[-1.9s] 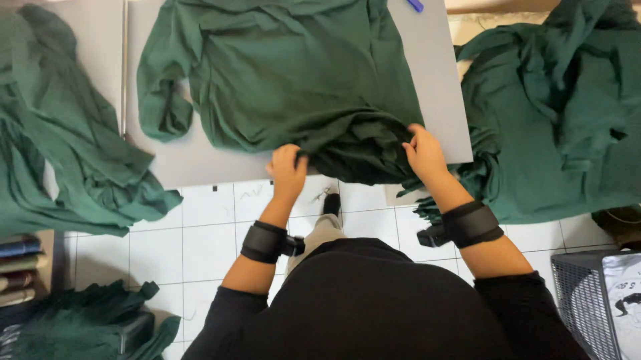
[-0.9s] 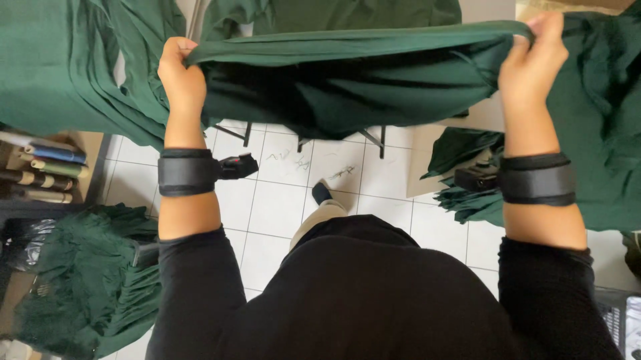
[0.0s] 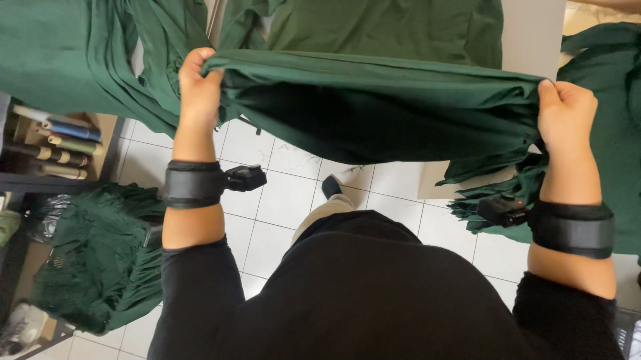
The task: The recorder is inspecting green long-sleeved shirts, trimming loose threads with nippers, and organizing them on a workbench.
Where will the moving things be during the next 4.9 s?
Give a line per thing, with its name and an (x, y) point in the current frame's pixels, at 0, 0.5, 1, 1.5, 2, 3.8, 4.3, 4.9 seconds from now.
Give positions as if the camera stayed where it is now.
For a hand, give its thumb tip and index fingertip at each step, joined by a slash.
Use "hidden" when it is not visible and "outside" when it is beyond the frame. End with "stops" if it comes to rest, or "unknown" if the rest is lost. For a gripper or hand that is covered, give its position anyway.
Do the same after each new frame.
green long-sleeved shirt: (376, 70) (383, 49) (382, 48) (383, 56) (379, 50) outside (408, 81) (329, 152)
left hand: (222, 65)/(219, 56) (277, 68)/(274, 47) (346, 115)/(349, 103) (314, 129)/(313, 138) (262, 203)/(262, 204) outside (223, 22)/outside (107, 158)/(119, 154)
right hand: (548, 87)/(544, 100) (502, 69)/(516, 63) (458, 116)/(471, 92) (454, 118)/(467, 96) (464, 111)/(471, 101) outside unknown

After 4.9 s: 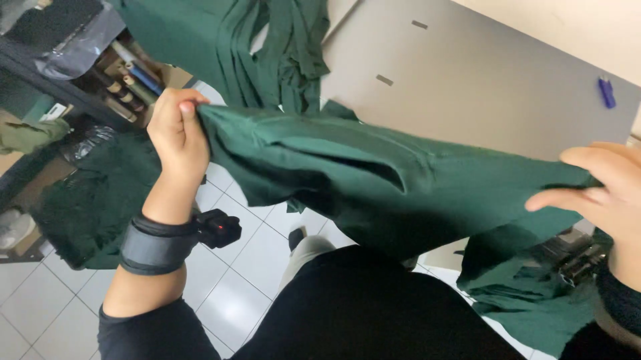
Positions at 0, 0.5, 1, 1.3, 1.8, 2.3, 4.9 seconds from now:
green long-sleeved shirt: (371, 185) (342, 197) (355, 200) (330, 195) (348, 79) (344, 56) (490, 188)
left hand: (190, 96)/(199, 98) (165, 192)/(167, 188) (163, 205)/(169, 186) (97, 156)/(108, 139) outside outside (486, 239)/(497, 211)
right hand: (538, 194)/(560, 162) (487, 140)/(484, 135) (519, 157)/(518, 150) (496, 181)/(492, 170) (555, 74)/(555, 81) (459, 65)/(485, 48) outside

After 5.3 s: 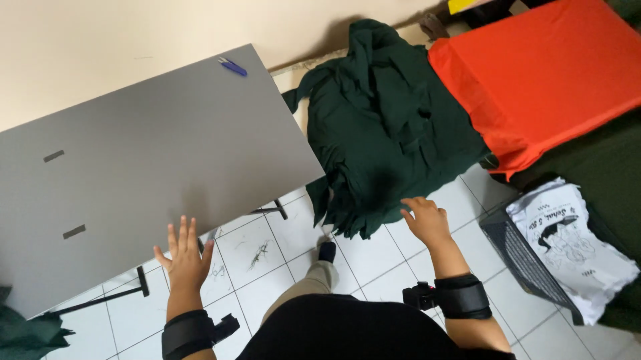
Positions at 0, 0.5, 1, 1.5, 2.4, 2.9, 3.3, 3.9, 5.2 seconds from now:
green long-sleeved shirt: (391, 110) (400, 103) (401, 100) (438, 110) (409, 112) (403, 103) (422, 96) (401, 106) (403, 83)
left hand: (213, 243)/(194, 221) (246, 238)/(229, 219) (259, 223)/(246, 202) (356, 182)/(359, 147) (329, 223)/(318, 211) (333, 199)/(328, 183) (391, 155)/(391, 113) (305, 109)/(309, 104) (402, 146)/(370, 107)
right hand: (403, 213)/(404, 202) (415, 94)/(448, 94) (388, 115)/(379, 102) (514, 93)/(527, 67) (410, 140)/(376, 128) (462, 78)/(465, 74) (462, 60)/(477, 62) (508, 49)/(509, 49) unknown

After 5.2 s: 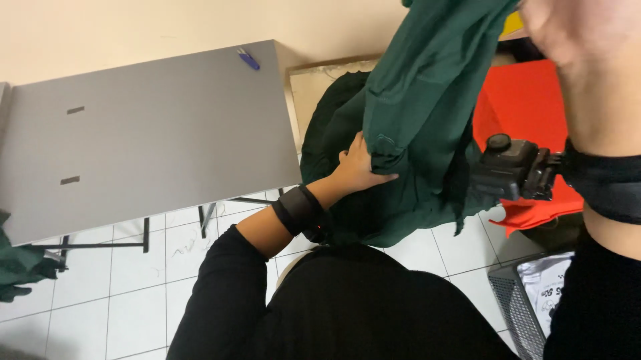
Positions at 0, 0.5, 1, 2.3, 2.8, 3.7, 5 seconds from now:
green long-sleeved shirt: (421, 115) (373, 138) (183, 201) (99, 99) (175, 123) (160, 134) (145, 138)
left hand: (393, 179)/(377, 128) (189, 127)/(177, 111) outside outside outside (79, 166)/(57, 149) (57, 157)/(53, 147)

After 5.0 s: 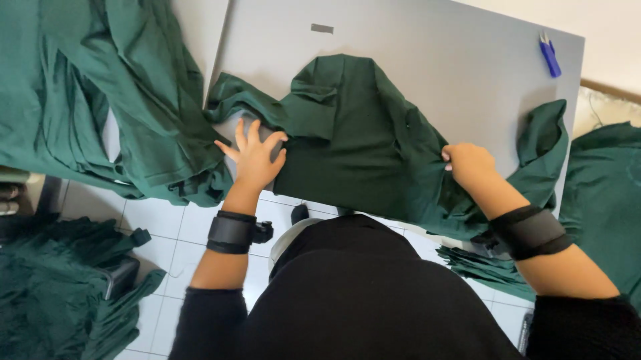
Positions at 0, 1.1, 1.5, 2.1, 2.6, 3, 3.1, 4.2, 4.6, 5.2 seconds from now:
green long-sleeved shirt: (361, 155) (349, 116) (353, 116) (368, 107) (372, 116) (376, 117) (377, 121) (379, 133) (392, 141) (385, 129)
left hand: (284, 154)/(284, 143) (275, 84)/(270, 74) (280, 68)/(259, 68) (285, 52)/(253, 50) (293, 53)/(285, 48) (282, 101)/(288, 82) (282, 147)/(287, 124) (285, 163)/(284, 130) (273, 141)/(283, 125) (278, 114)/(278, 112)
right hand: (449, 164)/(450, 159) (439, 61)/(436, 58) (445, 55)/(441, 53) (440, 130)/(442, 104) (425, 195)/(440, 159) (425, 190)/(442, 153) (426, 187)/(443, 149) (448, 169)/(461, 143) (454, 201)/(466, 173) (459, 173)/(471, 134)

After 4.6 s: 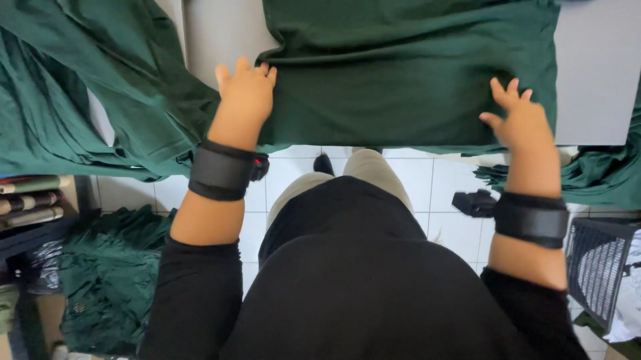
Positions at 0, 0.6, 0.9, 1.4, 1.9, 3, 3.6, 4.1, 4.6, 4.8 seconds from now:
green long-sleeved shirt: (401, 55) (390, 43) (389, 35) (375, 46) (383, 41) (422, 32) stops
blue thread nippers: outside outside outside outside outside outside outside outside outside (543, 89)
left hand: (260, 86)/(268, 64) (260, 52)/(260, 50) (255, 42)/(259, 42) (257, 46)/(254, 37) (272, 87)/(279, 53) (283, 147)/(284, 114) (279, 159)/(280, 127) (272, 167)/(273, 136) (299, 139)/(297, 111) (306, 130)/(310, 110)
right hand: (482, 117)/(495, 79) (485, 82)/(496, 30) (491, 62)/(502, 19) (472, 63)/(479, 18) (482, 51)/(489, 7) (603, 10)/outside outside outside (588, 33)/(602, 22) (541, 103)/(560, 92)

